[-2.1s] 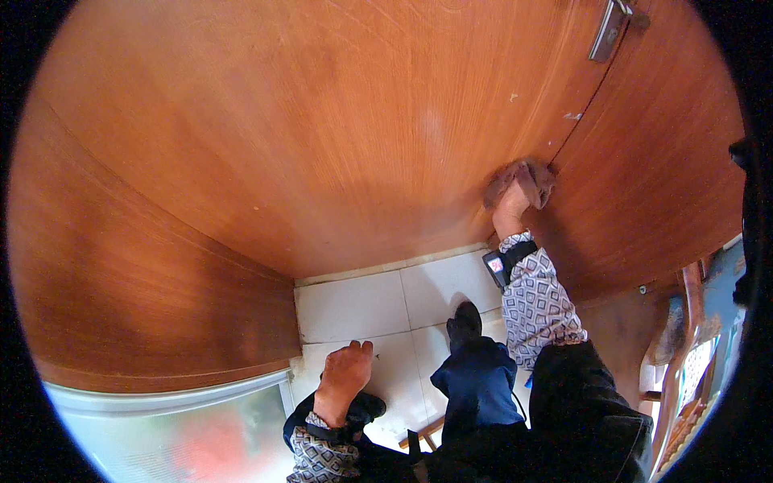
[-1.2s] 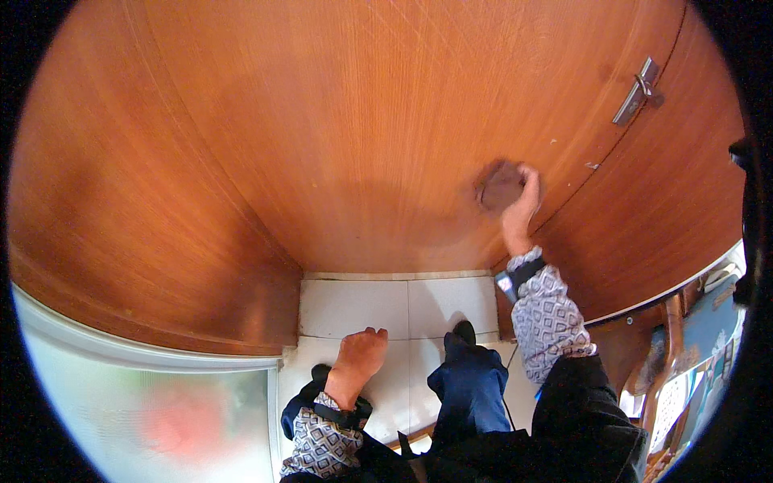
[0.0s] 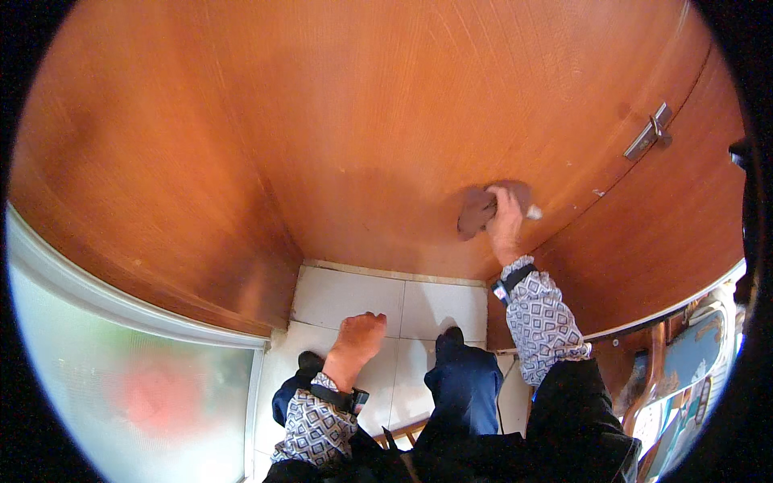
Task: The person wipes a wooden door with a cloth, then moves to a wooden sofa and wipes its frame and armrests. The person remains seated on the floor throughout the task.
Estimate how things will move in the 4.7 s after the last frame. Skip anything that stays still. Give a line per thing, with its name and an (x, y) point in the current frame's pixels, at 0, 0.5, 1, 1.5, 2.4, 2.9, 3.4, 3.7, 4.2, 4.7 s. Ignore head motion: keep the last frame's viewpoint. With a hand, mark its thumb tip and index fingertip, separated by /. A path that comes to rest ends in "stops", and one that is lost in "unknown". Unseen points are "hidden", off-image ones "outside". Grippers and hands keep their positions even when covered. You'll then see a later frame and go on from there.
brown cloth: (488, 205) (516, 67) (441, 203) (462, 96) (398, 93) (390, 116) (359, 182) (363, 147) (333, 174) (305, 20)
left hand: (375, 328)/(375, 325) (375, 328)/(376, 326) (377, 327)/(378, 326) (380, 329)/(381, 325) (389, 323)/(391, 320) (388, 320)/(387, 317) (398, 321)/(396, 318) (403, 317)/(401, 316) (406, 317)/(405, 314) (408, 318)/(407, 314)
right hand: (499, 204)/(492, 185) (522, 78)/(515, 47) (441, 198)/(440, 179) (458, 121)/(437, 92) (406, 118)/(391, 103) (412, 126)/(394, 114) (378, 187)/(355, 176) (380, 153)/(358, 142) (348, 180)/(326, 164) (318, 29)/(295, 3)

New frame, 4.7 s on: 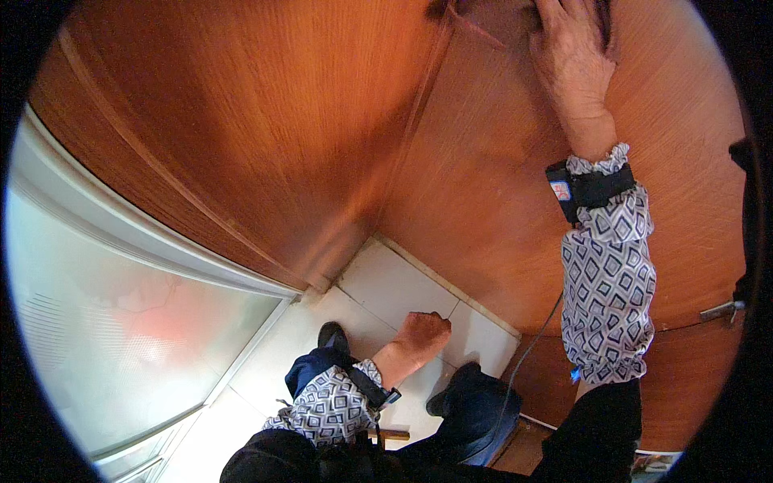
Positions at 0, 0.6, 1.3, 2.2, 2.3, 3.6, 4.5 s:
brown cloth: (531, 14) (478, 194) (544, 192) (485, 302) (483, 305) (428, 125) (549, 108)
left hand: (436, 336)/(436, 331) (451, 336)/(451, 332) (459, 306)/(457, 291) (486, 299)/(488, 291) (483, 300)/(485, 293) (445, 123)/(437, 113) (549, 146)/(558, 135)
right hand: (539, 30)/outside (477, 196)/(472, 181) (555, 205)/(555, 192) (503, 286)/(497, 292) (503, 287)/(494, 295) (536, 287)/(515, 289) (536, 284)/(519, 285)

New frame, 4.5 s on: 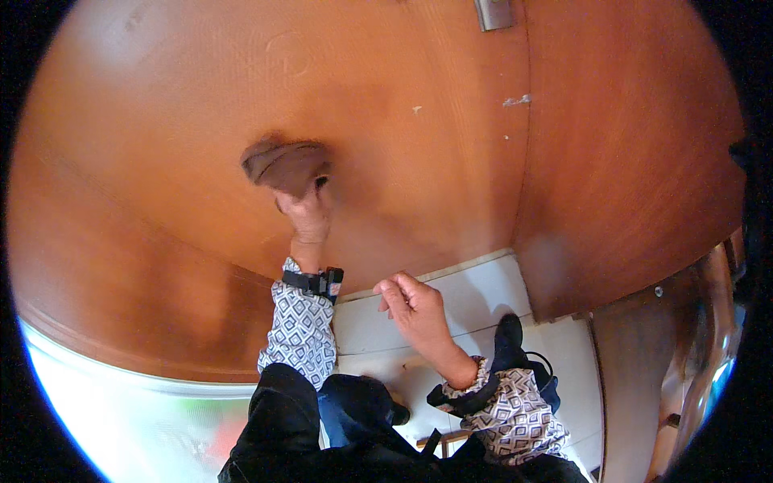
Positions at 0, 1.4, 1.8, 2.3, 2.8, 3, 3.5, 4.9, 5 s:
brown cloth: (287, 164) (433, 176) (491, 171) (380, 198) (439, 217) (405, 219) (349, 201) (325, 235) (307, 224)
left hand: (320, 178)/(315, 166) (422, 195)/(430, 179) (468, 195)/(472, 184) (374, 212)/(377, 199) (421, 222)/(428, 216) (394, 238)/(399, 226) (356, 214)/(349, 194) (308, 250)/(316, 243) (303, 238)/(309, 228)
right hand: (383, 284)/(379, 292) (373, 279)/(368, 285) (375, 278)/(369, 282) (362, 283)/(359, 290) (358, 283)/(354, 290) (355, 283)/(350, 291) (355, 289)/(353, 297) (287, 278)/(287, 287) (295, 277)/(294, 287)

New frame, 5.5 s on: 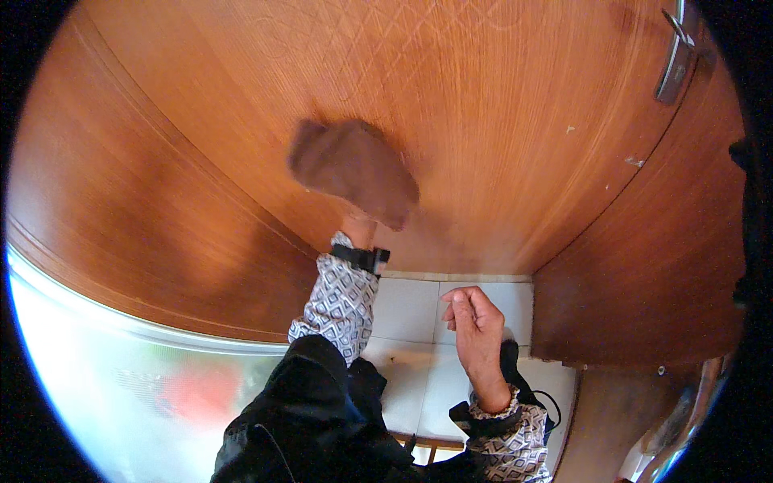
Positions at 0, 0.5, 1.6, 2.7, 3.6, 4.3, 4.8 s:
brown cloth: (354, 167) (336, 182) (365, 247) (331, 224) (360, 234) (359, 235) (377, 192)
left hand: (378, 179)/(356, 158) (353, 188)/(335, 172) (361, 231)/(360, 231) (320, 208)/(325, 209) (342, 216)/(355, 228) (345, 213)/(358, 221) (386, 175)/(363, 172)
right hand: (456, 293)/(444, 302) (455, 304)/(446, 311) (446, 303)/(441, 309) (453, 296)/(447, 302) (442, 293)/(437, 299) (439, 289)/(434, 295) (410, 275)/(407, 279)

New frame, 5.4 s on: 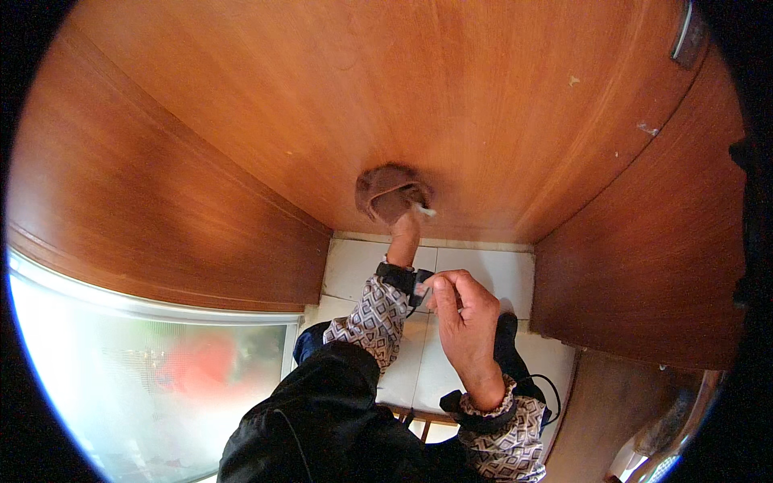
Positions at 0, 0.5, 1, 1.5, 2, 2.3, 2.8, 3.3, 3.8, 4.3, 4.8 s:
brown cloth: (391, 192) (399, 227) (367, 185) (381, 138) (373, 168) (488, 49) (546, 192) (571, 63) (498, 202) (476, 171) (438, 118)
left hand: (408, 190)/(401, 179) (404, 225)/(401, 220) (356, 169)/(350, 166) (401, 140)/(394, 127) (361, 147)/(349, 142) (506, 26)/outside (537, 173)/(516, 158) (586, 76)/(563, 25) (480, 188)/(459, 179) (449, 147)/(416, 154) (426, 94)/(389, 114)
right hand: (440, 281)/(433, 286) (458, 258)/(450, 268) (512, 240)/(497, 247) (505, 247)/(488, 255) (559, 251)/(538, 262) (711, 306)/(696, 319) unknown

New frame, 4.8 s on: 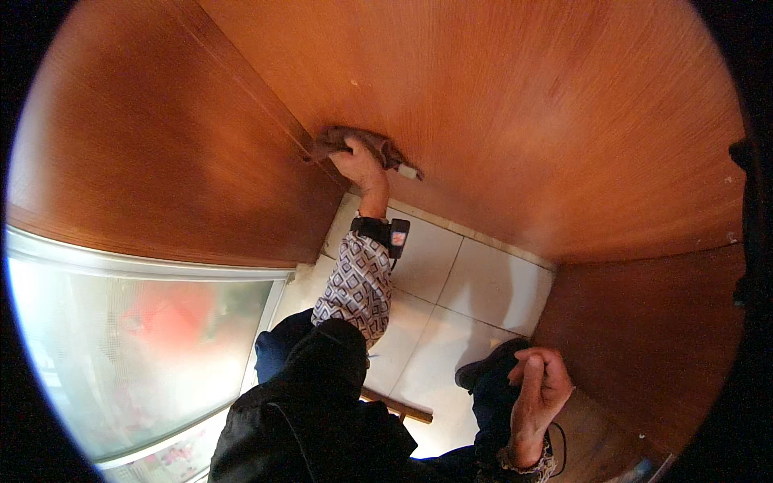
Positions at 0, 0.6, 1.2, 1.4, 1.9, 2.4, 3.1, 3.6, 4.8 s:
brown cloth: (360, 146) (377, 182) (318, 152) (378, 191) (365, 158) (480, 236) (430, 235) (525, 241) (531, 208)
left hand: (350, 135)/(339, 141) (371, 171)/(364, 165) (342, 147)/(334, 150) (365, 179)/(358, 172) (341, 137)/(341, 145) (471, 213)/(470, 209) (425, 220)/(427, 217) (511, 230)/(515, 229) (508, 229)/(523, 221)
right hand: (532, 355)/(518, 359) (531, 363)/(515, 365) (531, 364)/(515, 369) (523, 376)/(507, 381) (515, 348)/(508, 349) (511, 360)/(510, 357) (511, 382)/(512, 379) (526, 344)/(521, 342) (512, 323)/(507, 325)

